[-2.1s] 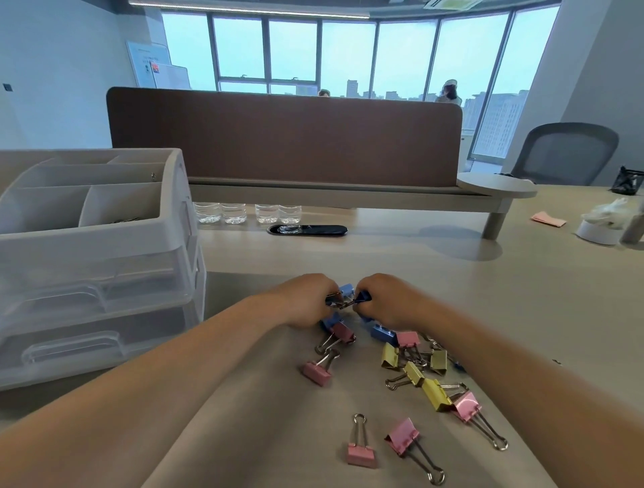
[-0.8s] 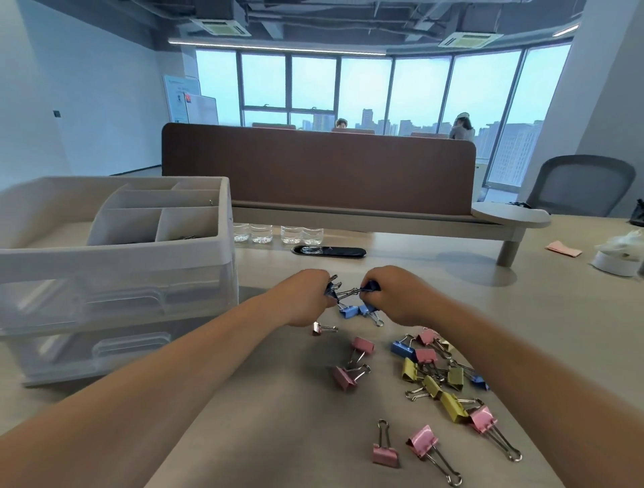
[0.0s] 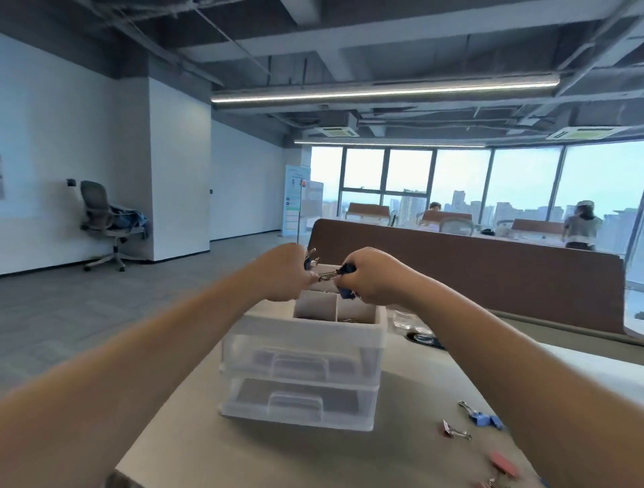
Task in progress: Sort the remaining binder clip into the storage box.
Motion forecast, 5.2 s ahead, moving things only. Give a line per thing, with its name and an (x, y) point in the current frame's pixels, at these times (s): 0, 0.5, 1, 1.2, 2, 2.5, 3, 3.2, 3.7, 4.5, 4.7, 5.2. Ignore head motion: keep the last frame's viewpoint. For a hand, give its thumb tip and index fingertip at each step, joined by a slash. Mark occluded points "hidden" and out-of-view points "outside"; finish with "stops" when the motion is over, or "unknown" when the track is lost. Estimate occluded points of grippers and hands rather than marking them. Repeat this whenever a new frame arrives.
bunch of blue binder clips: (332, 274) (285, 260) (262, 282) (259, 300) (269, 304) stops
bunch of blue binder clips: (486, 419) (486, 419) (486, 419) (486, 419) (486, 419) (486, 419) (488, 419) (491, 422) (588, 437) (622, 474) (623, 476) outside
left hand: (318, 274)/(304, 278) (268, 281)/(265, 276) (251, 261)/(249, 261) (248, 268)/(249, 271) (425, 323)/(419, 332) (473, 400)/(483, 397) (476, 426)/(481, 415) (485, 425)/(484, 418) (530, 422)/(522, 428) outside/(538, 472) outside/(535, 468) (567, 460)/(563, 445)
right hand: (338, 281)/(344, 293) (288, 256)/(293, 260) (264, 274)/(271, 277) (259, 294)/(268, 291) (427, 324)/(426, 331) (518, 407)/(514, 408) (500, 420)/(493, 417) (499, 421)/(496, 417) (580, 439)/(569, 430) (621, 477)/(602, 467) (621, 480)/(602, 470) outside

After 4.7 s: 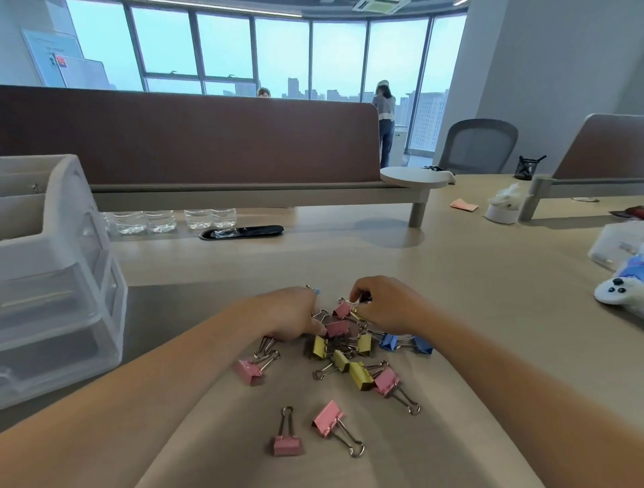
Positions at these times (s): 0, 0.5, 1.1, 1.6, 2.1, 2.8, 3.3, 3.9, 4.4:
bunch of blue binder clips: (363, 297) (391, 316) (411, 311) (443, 315) (430, 321) (190, 217) outside outside outside
left hand: (327, 328)/(301, 321) (319, 306)/(319, 293) (376, 306)/(384, 304) (425, 331)/(418, 312) (420, 332)/(407, 326) (176, 206)/(160, 224) outside outside outside
right hand: (359, 302)/(349, 299) (372, 340)/(379, 317) (439, 322)/(434, 311) (465, 332)/(461, 320) (441, 324)/(445, 319) (166, 196)/(179, 227) outside outside outside

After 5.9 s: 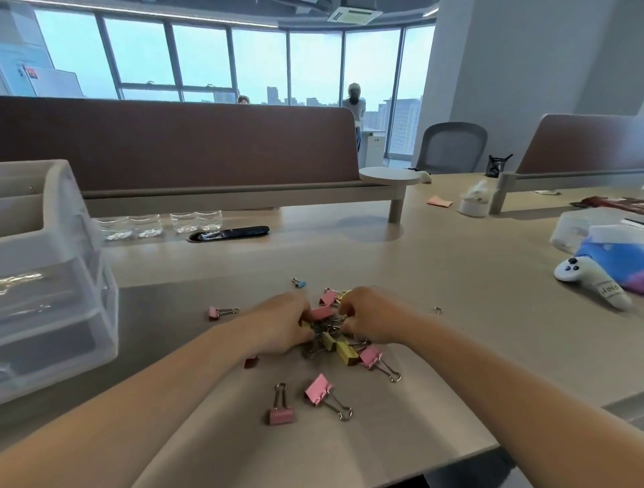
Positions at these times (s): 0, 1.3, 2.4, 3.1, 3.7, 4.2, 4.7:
bunch of yellow binder clips: (335, 342) (340, 346) (342, 292) (325, 280) (184, 239) outside outside
left hand: (317, 331)/(311, 321) (320, 319)/(312, 330) (315, 288)/(307, 293) (306, 283)/(298, 290) (171, 232)/(165, 241) outside outside
right hand: (340, 325)/(337, 312) (355, 329)/(345, 315) (353, 291)/(348, 279) (346, 286)/(364, 286) (188, 244)/(213, 254) outside outside

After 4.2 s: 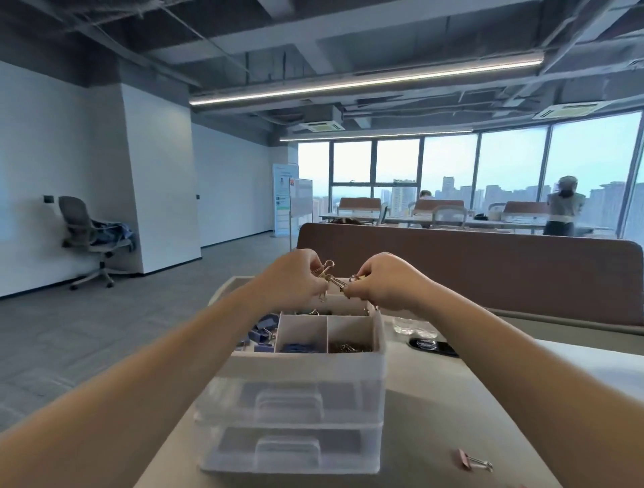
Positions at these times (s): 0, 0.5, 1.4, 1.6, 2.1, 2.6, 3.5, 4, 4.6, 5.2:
bunch of yellow binder clips: (337, 280) (314, 277) (300, 278) (297, 287) (310, 290) stops
bunch of pink binder clips: outside outside outside outside outside outside outside (514, 471) outside outside
left hand: (328, 283)/(325, 277) (311, 286)/(309, 274) (286, 269)/(291, 270) (284, 270)/(289, 271) (308, 281)/(313, 285) (476, 386)/(476, 398) outside (487, 468)/(467, 443) (488, 482)/(501, 487) outside
right hand: (347, 292)/(363, 299) (325, 280)/(336, 282) (302, 288)/(309, 283) (300, 288)/(299, 280) (332, 271)/(325, 275) (486, 376)/(484, 382) outside (556, 477)/(539, 474) outside outside

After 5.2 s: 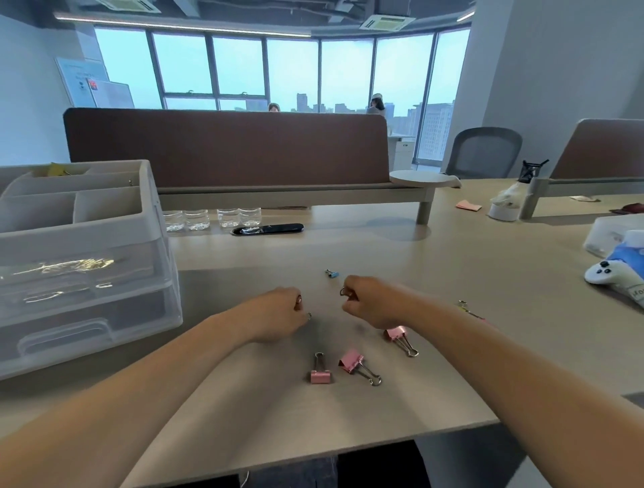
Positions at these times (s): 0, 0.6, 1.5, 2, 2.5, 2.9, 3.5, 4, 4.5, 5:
bunch of pink binder clips: (324, 299) (336, 354) (334, 342) (333, 332) (305, 320) (270, 292) (120, 161) (77, 119) (117, 137) (134, 146)
left hand: (298, 310)/(294, 315) (326, 381)/(326, 341) (315, 345)/(317, 343) (316, 338)/(314, 340) (283, 317)/(292, 322) (254, 293)/(257, 297) (122, 175)/(125, 182) (58, 135)/(63, 139) (113, 157)/(111, 151) (124, 168)/(125, 164)
right hand: (343, 304)/(349, 302) (342, 363)/(363, 354) (345, 344)/(358, 342) (336, 335)/(356, 333) (320, 319)/(341, 318) (267, 295)/(287, 297) (117, 169)/(162, 186) (95, 132)/(124, 148) (128, 140)/(145, 143) (134, 140)/(152, 147)

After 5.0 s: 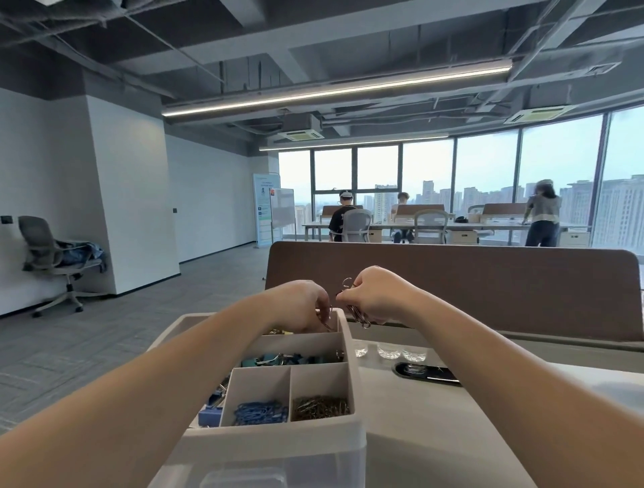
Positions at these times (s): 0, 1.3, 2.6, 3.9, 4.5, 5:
bunch of pink binder clips: (344, 309) (310, 328) hidden hidden hidden hidden
left hand: (326, 323)/(326, 318) (292, 311)/(299, 310) outside outside outside outside
right hand: (341, 297)/(359, 307) (319, 308)/(303, 295) outside outside outside outside

